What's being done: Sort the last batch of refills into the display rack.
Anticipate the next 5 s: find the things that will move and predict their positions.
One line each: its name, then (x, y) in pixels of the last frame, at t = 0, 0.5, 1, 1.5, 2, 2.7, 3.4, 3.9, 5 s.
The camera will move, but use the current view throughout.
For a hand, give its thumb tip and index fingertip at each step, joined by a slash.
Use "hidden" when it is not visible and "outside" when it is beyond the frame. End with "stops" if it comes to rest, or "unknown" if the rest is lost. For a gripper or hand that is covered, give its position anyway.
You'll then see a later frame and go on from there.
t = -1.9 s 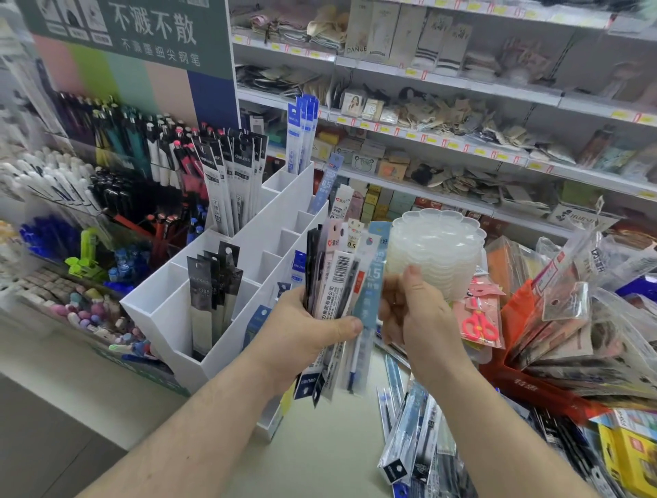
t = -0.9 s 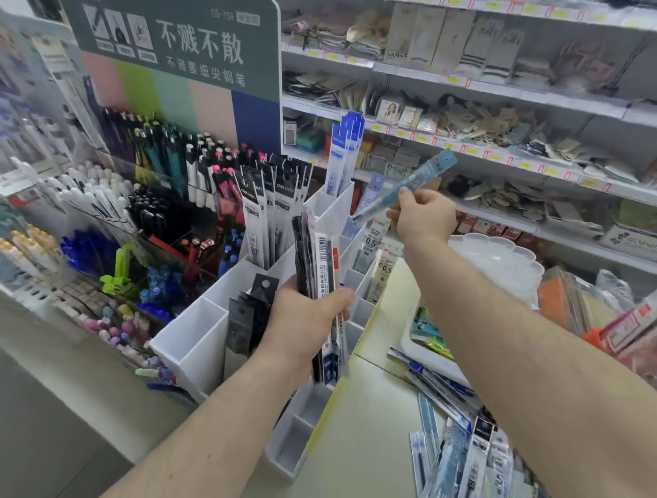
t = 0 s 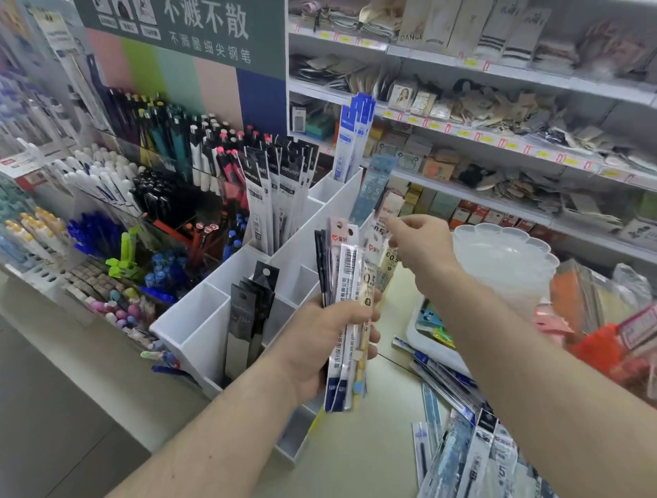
bundle of assorted refill packs: (344, 308) (372, 348) (340, 308) (345, 316) (373, 348) (380, 380) (370, 373) (389, 390) (376, 363)
cream 0.5 refill pack: (364, 323) (429, 361) (418, 255) (400, 264) stops
navy-tab Deli refill pack: hidden (383, 371) (354, 321) (360, 330) (400, 373) (442, 412) (488, 377) (494, 353) (483, 375)
navy-tab Deli refill pack: hidden hidden hidden hidden hidden (408, 401) (403, 387) (415, 430) (410, 370)
navy-tab Deli refill pack: hidden hidden hidden hidden hidden (389, 397) (379, 389) (397, 411) hidden
left hand: (374, 318)/(386, 301) (402, 362)/(405, 334) (367, 309)/(369, 299) (371, 320)/(372, 305) (404, 362)/(413, 338) (423, 388)/(417, 366) (403, 385)/(397, 356) (423, 419)/(422, 386) (421, 359)/(411, 341)
right hand: (387, 215)/(384, 235) (416, 320)/(417, 334) (414, 245)/(411, 254) (390, 278)/(394, 291) (401, 329)/(394, 338) (453, 335)/(428, 363) (487, 428)/(475, 389) (463, 364)/(487, 333) (453, 408)/(478, 393)

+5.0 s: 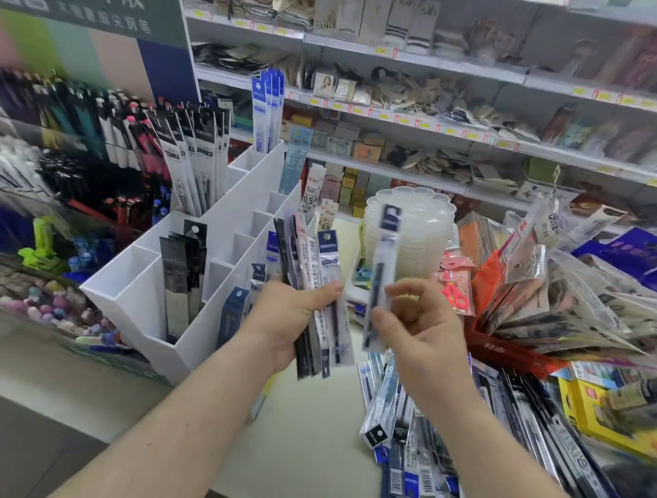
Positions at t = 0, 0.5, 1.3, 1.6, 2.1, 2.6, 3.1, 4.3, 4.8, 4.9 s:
bundle of assorted refill packs: (306, 298) (324, 310) (297, 303) (321, 317) (321, 287) (321, 304) (212, 276) (287, 316) (317, 317) (321, 317)
navy-tab Deli refill pack: (382, 279) (360, 321) (421, 267) (369, 362) (397, 287) (360, 288) (303, 257) (260, 281) stops
navy-tab Deli refill pack: (335, 298) (354, 319) (404, 266) (351, 338) (382, 281) (355, 286) (299, 255) (249, 276) stops
navy-tab Deli refill pack: hidden (335, 325) (367, 293) (357, 312) (353, 281) (350, 286) (295, 253) (245, 274) stops
white 0.5 refill pack: hidden hidden hidden hidden hidden hidden hidden (311, 324) (364, 311) (361, 316)
left hand: (341, 285)/(335, 276) (359, 321)/(351, 303) (329, 293)/(324, 293) (363, 315)/(365, 325) (345, 297)/(342, 285) (353, 316)/(348, 293) (241, 285)/(238, 272) (317, 328)/(331, 306) (353, 321)/(348, 303) (359, 320)/(352, 303)
right hand: (364, 311)/(378, 292) (350, 320)/(365, 310) (365, 278)/(371, 277) (348, 319)/(345, 309) (385, 263)/(374, 262) (355, 267)/(336, 263) (302, 256)/(298, 264) (310, 295)/(314, 307) (363, 275)/(351, 273) (361, 281)/(349, 275)

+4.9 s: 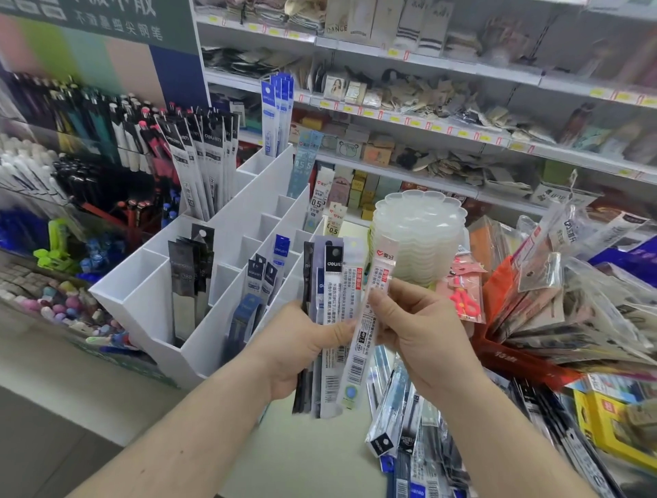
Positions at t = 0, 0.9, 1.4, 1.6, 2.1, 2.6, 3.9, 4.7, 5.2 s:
bundle of assorted refill packs: (326, 323) (343, 294) (308, 310) (300, 309) (295, 305) (261, 256) (264, 239) (274, 253) (290, 288)
white 0.5 refill pack: (368, 323) (385, 279) (388, 274) (395, 274) (358, 274) (387, 210) hidden hidden hidden
pink refill pack: (349, 308) (356, 285) (361, 271) (346, 269) (340, 260) (289, 220) (336, 163) (302, 166) (302, 166)
white refill pack with black tab: hidden hidden (317, 315) (307, 314) (304, 308) (268, 260) (274, 244) (283, 258) (324, 280)
purple refill pack: hidden hidden (298, 284) (286, 283) (283, 278) (245, 237) (252, 223) (264, 234) (292, 265)
left hand: (366, 327)/(359, 309) (369, 336)/(366, 311) (347, 310)/(344, 303) (337, 307)/(331, 300) (337, 315)/(335, 300) (293, 255)/(294, 246) (297, 236)/(293, 229) (306, 246)/(302, 245) (315, 286)/(332, 272)
right hand: (368, 288)/(356, 282) (373, 270)/(384, 284) (377, 287)/(383, 275) (389, 284)/(394, 275) (363, 300)/(362, 270) (377, 218)/(377, 221) (332, 158)/(326, 169) (303, 183)/(305, 186) (317, 252)/(316, 263)

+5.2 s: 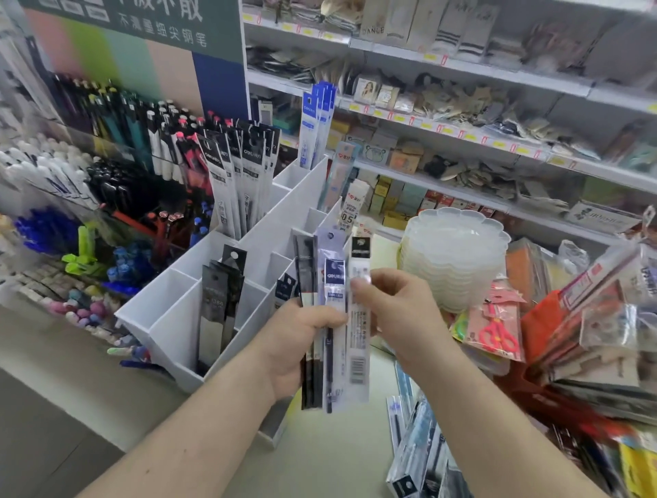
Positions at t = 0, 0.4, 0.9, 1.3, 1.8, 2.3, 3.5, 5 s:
bundle of assorted refill packs: (321, 318) (328, 329) (304, 337) (255, 341) (272, 331) (257, 308) (237, 322) (230, 351)
white refill pack with black tab: (359, 313) (423, 308) (440, 308) (365, 262) (341, 321) (365, 250) hidden hidden
navy-tab Deli refill pack: (335, 329) (352, 341) (387, 312) (324, 274) hidden hidden hidden hidden
purple refill pack: (325, 293) (328, 318) (319, 339) (266, 340) (283, 318) (268, 307) (259, 318) (297, 373)
left hand: (349, 318)/(368, 303) (362, 322)/(367, 313) (333, 346)/(342, 333) (282, 343)/(285, 336) (300, 328)/(300, 328) (299, 301)/(296, 301) (287, 300)/(294, 307) (258, 348)/(266, 338)
right hand: (354, 280)/(352, 294) (373, 301)/(377, 298) (405, 285)/(406, 297) (333, 262)/(343, 287) (333, 270)/(308, 301) (370, 240)/(378, 248) (284, 178)/(283, 221) (303, 366)/(300, 377)

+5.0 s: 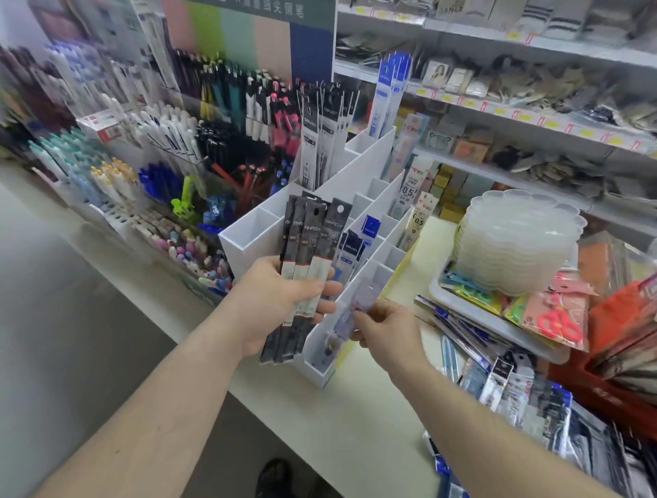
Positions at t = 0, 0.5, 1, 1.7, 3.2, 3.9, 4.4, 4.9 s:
bundle of assorted refill packs: (300, 279) (338, 294) (362, 289) (359, 289) (378, 296) (380, 303) (384, 291) (364, 283)
bunch of black and grey refill packs: (323, 267) (359, 286) (435, 295) (463, 294) (452, 286) (446, 278) (471, 272) (505, 266)
black and grey refill pack: hidden hidden hidden hidden hidden hidden (398, 293) (432, 291)
left hand: (324, 280)/(330, 274) (367, 294)/(377, 288) (391, 291)/(400, 286) (383, 285)/(397, 283) (402, 271)/(424, 290) (411, 296)/(424, 300) (403, 286)/(409, 279) (389, 270)/(386, 271)
right hand: (355, 316)/(352, 324) (393, 262)/(386, 277) (426, 272)/(421, 282) (461, 264)/(449, 263) (405, 270)/(411, 279) (397, 273)/(404, 286) (423, 251)/(426, 264) (455, 251)/(470, 258)

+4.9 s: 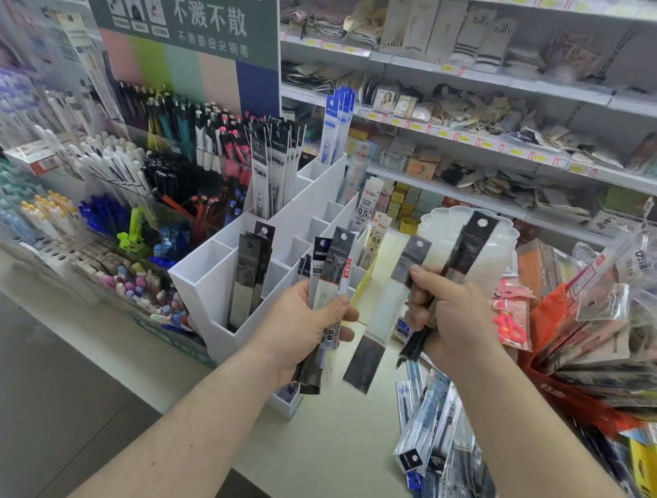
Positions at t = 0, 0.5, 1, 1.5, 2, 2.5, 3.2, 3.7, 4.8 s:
bundle of assorted refill packs: (323, 308) (325, 314) (336, 309) (329, 287) (387, 313) (333, 304) (338, 312) (311, 292) (243, 293)
bunch of black and grey refill packs: (450, 282) (418, 297) (402, 301) (506, 278) (459, 296) (447, 297) (419, 287) (403, 267) (326, 265)
black and grey refill pack: (388, 311) (360, 327) (353, 325) (436, 294) (403, 329) (389, 302) hidden hidden hidden
left hand: (346, 293)/(343, 294) (350, 303)/(360, 305) (335, 311)/(347, 275) (324, 307)/(337, 294) (383, 343)/(390, 305) (362, 303)/(363, 297) (349, 309)/(354, 326) (350, 313)/(343, 321) (268, 323)/(268, 316)
right hand: (406, 271)/(419, 277) (372, 291)/(381, 299) (361, 297)/(361, 303) (455, 258)/(467, 262) (418, 291)/(410, 287) (405, 269)/(408, 270) (428, 254)/(411, 266) (434, 237)/(387, 242) (341, 226)/(323, 237)

